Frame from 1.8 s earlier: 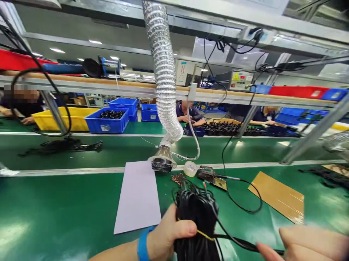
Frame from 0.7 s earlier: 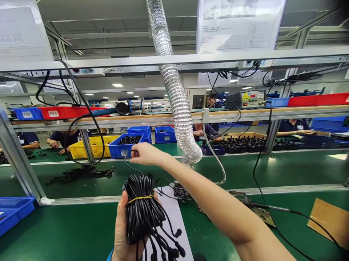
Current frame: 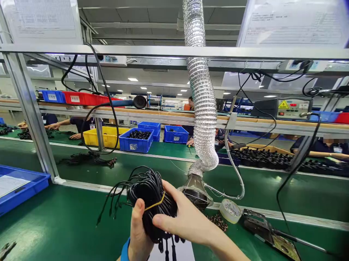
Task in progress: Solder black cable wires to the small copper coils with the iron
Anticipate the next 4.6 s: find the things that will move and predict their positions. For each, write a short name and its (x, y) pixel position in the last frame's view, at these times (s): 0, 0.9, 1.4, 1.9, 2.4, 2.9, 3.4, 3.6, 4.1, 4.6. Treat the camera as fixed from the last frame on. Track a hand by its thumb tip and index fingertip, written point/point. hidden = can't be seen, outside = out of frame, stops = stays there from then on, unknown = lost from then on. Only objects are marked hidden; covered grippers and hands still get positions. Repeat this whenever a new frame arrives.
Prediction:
bundle of black cables: (153, 204) (159, 224) (159, 223) (153, 218) (149, 205) (150, 202) (108, 196) (111, 206) (97, 230) (114, 225)
yellow rubber band: (156, 203) (156, 203) (156, 224) (151, 228) (145, 242) (152, 244) (151, 209) (151, 200) (151, 186) hidden
left hand: (139, 198)/(153, 187) (146, 181)/(154, 177) (147, 175)/(154, 188) (147, 173)/(154, 187) (141, 168)/(142, 178) (140, 169)/(142, 178) (103, 166)/(104, 171) (105, 164)/(105, 175) (92, 168)/(93, 186) (111, 164)/(112, 183)
right hand: (155, 223)/(151, 184) (169, 221)/(167, 224) (169, 219)/(164, 207) (166, 221)/(167, 229) (159, 243)/outside (164, 253)/outside outside (172, 236)/(180, 252) (147, 176)/(150, 175) (141, 164)/(139, 166)

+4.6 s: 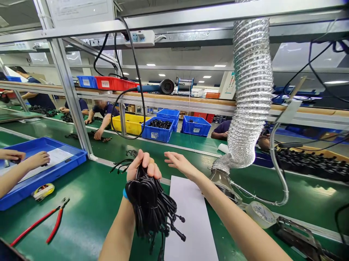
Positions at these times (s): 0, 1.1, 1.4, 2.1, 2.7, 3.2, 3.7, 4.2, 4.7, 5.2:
bundle of black cables: (148, 207) outside outside outside outside (173, 238) (121, 239) (120, 231) (120, 234) (117, 232)
left hand: (142, 150)/(145, 168) (243, 232)/outside (258, 242)/(269, 260) (238, 250)/(258, 241) outside (137, 217)/(153, 195) (102, 215)/(116, 204) (107, 212)/(118, 201) (108, 210)/(115, 202) (104, 207)/(113, 199)
right hand: (168, 153)/(165, 155) outside/(200, 242) outside/(206, 234) (303, 245)/outside outside (250, 248)/outside outside outside (132, 242)/(133, 245) (141, 221)/(143, 233)

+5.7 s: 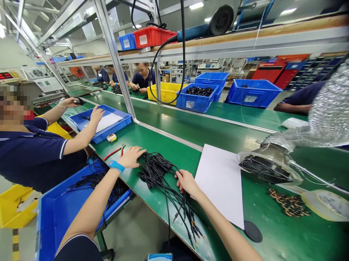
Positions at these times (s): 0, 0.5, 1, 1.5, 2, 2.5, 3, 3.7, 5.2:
single coiled black cable: hidden (165, 165) (172, 151) (172, 159) (171, 157) (171, 157) (171, 157) (175, 157) (172, 157)
left hand: (139, 163)/(147, 150) (164, 167)/(169, 161) (167, 154)/(172, 148) (171, 159)/(173, 155) (159, 178)/(160, 168) (139, 181)/(149, 181) (140, 177)/(149, 173) (217, 191)/(214, 195) (292, 219)/(283, 212)
right hand: (173, 174)/(175, 176) (181, 171)/(179, 177) (182, 167)/(182, 172) (191, 191)/(187, 189) (168, 203)/(172, 193) (183, 203)/(178, 202) (191, 236)/(194, 235) outside outside

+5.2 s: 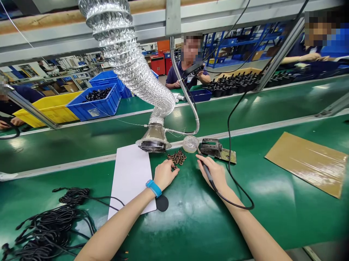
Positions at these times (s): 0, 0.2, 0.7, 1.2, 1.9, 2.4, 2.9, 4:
soldering iron: (207, 171) (210, 173) (206, 177) (190, 191) (169, 211) stops
small copper coil: (173, 167) (173, 168) (170, 171) (161, 201) stops
left hand: (178, 170)/(174, 169) (176, 171)/(174, 169) (173, 175)/(171, 175) (164, 209)/(163, 204) (156, 202)/(156, 207) (156, 198)/(158, 204) (159, 198)/(157, 203) (159, 209)/(159, 214)
right hand: (202, 162)/(198, 156) (203, 163)/(199, 157) (199, 168)/(195, 161) (186, 183)/(180, 175) (167, 208)/(163, 191) (168, 209)/(164, 193) (169, 210)/(164, 193) (168, 211)/(162, 196)

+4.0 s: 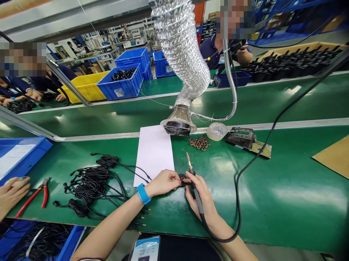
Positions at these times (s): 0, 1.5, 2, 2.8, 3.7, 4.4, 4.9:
thin silver solder wire: hidden hidden hidden hidden (161, 103) (139, 112) (141, 119)
left hand: (181, 184)/(180, 187) (175, 172)/(169, 179) (181, 186)/(180, 187) (182, 184)/(181, 186) (164, 109)/(167, 106) (159, 186)/(159, 181) (170, 231)/(168, 224)

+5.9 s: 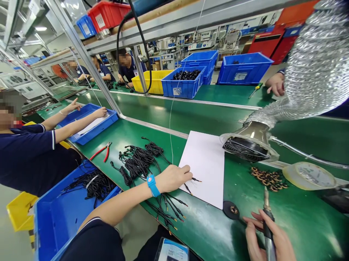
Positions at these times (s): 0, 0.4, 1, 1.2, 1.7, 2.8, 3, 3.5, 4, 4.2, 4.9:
single coiled black cable: (154, 149) (154, 150) (154, 154) (154, 149) (154, 150) (186, 165) stops
soldering iron: (268, 225) (266, 224) (268, 225) (267, 227) (266, 230) (289, 239) (285, 235) (284, 232) (274, 229) (273, 228) (298, 236)
thin silver solder wire: (170, 120) (172, 120) (176, 110) (167, 122) (170, 120) (200, 113) (204, 121) (202, 126) (209, 127) (209, 128) (206, 129)
left hand: (185, 177)/(186, 178) (183, 186)/(183, 183) (170, 152)/(169, 156) (173, 190)/(168, 192) (175, 193)/(173, 195) (251, 210)/(251, 213) (251, 212)/(252, 217) (249, 215)/(244, 215) (254, 211)/(243, 209) stops
right hand: (247, 223)/(261, 208) (246, 223)/(260, 207) (249, 224)/(262, 209) (249, 223)/(263, 208) (257, 223)/(259, 209) (266, 231)/(282, 218) (262, 225)/(276, 213) (258, 219)/(273, 210) (251, 215)/(263, 212) (251, 214)/(264, 213) (265, 222)/(285, 217)

